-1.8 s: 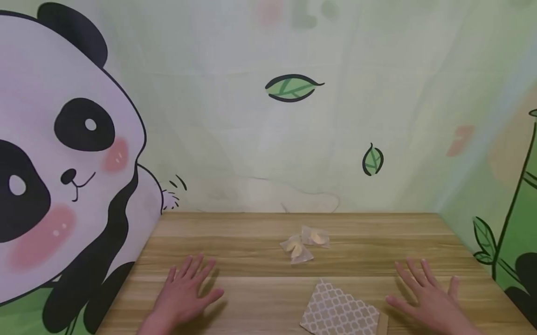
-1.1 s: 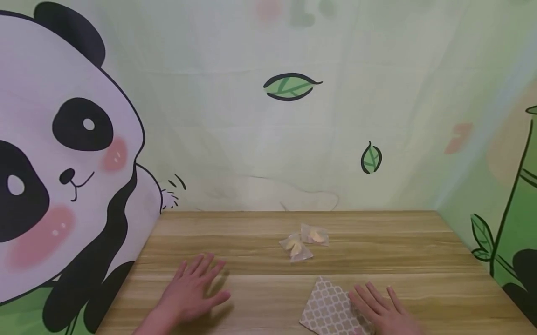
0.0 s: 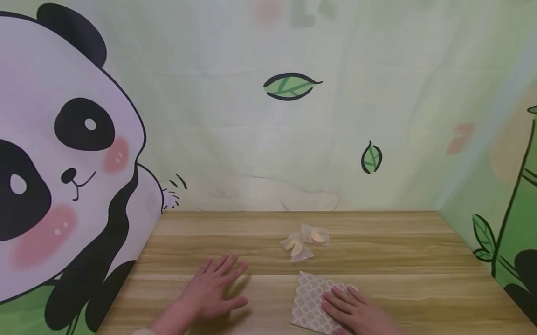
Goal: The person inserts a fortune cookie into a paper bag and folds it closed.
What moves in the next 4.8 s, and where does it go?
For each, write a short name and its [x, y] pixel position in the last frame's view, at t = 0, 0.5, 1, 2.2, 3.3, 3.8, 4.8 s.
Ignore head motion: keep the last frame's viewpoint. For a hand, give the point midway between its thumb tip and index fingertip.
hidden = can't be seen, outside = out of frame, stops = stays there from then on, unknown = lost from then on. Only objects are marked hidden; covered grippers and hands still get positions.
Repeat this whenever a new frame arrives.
patterned paper bag: [323, 304] [301, 302] [290, 302] [285, 302] [267, 307] stops
right hand: [319, 305] [298, 300] [290, 299] [327, 285] [292, 292] stops

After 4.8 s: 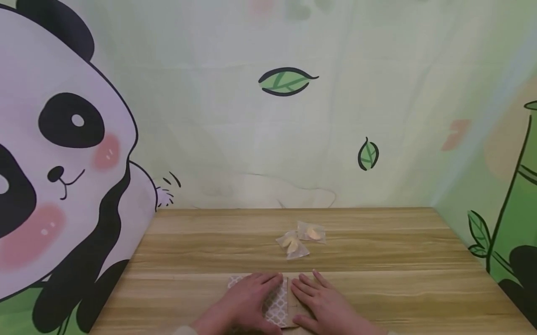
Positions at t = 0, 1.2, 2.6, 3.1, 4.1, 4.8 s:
right hand: [286, 290] [286, 294] [283, 297] [284, 296] [284, 294] [296, 266]

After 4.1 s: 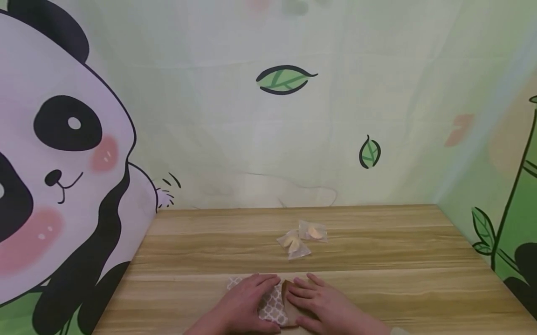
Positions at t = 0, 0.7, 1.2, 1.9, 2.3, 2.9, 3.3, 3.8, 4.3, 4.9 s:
patterned paper bag: [265, 302] [265, 297] [264, 294] [261, 294] [260, 294] [260, 291] [260, 287] stops
fortune cookie in clear wrapper: [294, 245] [294, 245] [294, 245] [292, 244] [291, 245] [293, 248] [295, 252] [288, 265] [287, 273] [288, 275]
left hand: [277, 292] [275, 285] [274, 284] [271, 283] [270, 283] [269, 282] [269, 276] [273, 271] stops
right hand: [286, 295] [297, 266] [295, 240] [291, 237] [289, 239] [290, 237] [295, 240] [290, 253] [290, 259] [291, 262]

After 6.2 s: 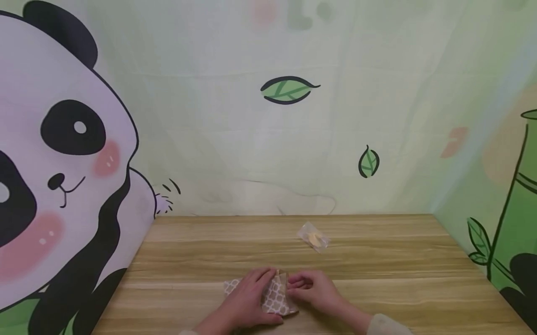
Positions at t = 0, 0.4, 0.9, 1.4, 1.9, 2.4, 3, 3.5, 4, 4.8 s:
fortune cookie in clear wrapper: [314, 237] [314, 237] [314, 237] [314, 237] [314, 237] [314, 237] [313, 239] [313, 244] [313, 248] [303, 272]
right hand: [284, 278] [281, 279] [283, 269] [305, 248] [311, 228] [310, 223] [306, 228] [305, 234] [307, 236] [302, 256]

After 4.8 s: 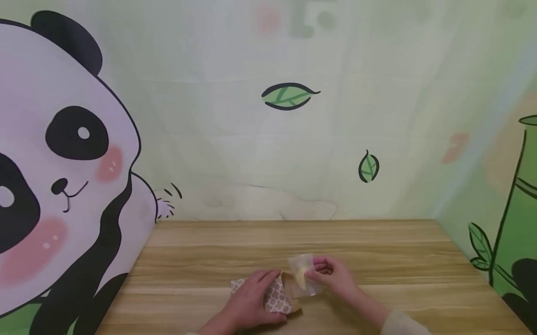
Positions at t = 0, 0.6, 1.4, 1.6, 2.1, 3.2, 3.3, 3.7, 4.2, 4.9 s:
patterned paper bag: [272, 294] [273, 295] [274, 297] [277, 298] [277, 297] [278, 296] [279, 296] [279, 295] [286, 288] [301, 294]
fortune cookie in clear wrapper: [304, 276] [298, 293] [295, 291] [297, 293] [296, 291] hidden hidden hidden hidden hidden
left hand: [280, 283] [281, 283] [283, 285] [285, 287] [284, 286] [285, 285] [286, 285] [287, 284] [290, 273] [280, 254]
right hand: [303, 261] [300, 276] [292, 278] [295, 281] [294, 281] [295, 285] [294, 286] [295, 279] [301, 271] [305, 252]

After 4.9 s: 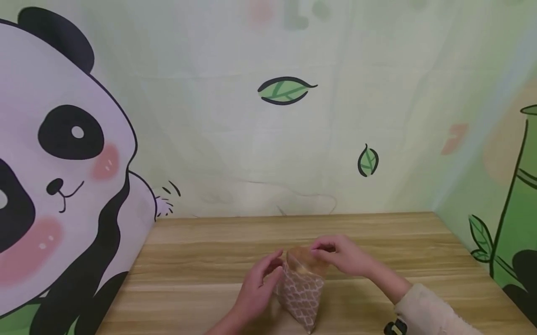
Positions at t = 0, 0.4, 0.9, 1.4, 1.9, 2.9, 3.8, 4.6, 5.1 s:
right hand: [304, 248] [302, 248] [318, 247] [318, 255] [310, 260] [312, 258] [313, 254] [309, 254] [307, 257]

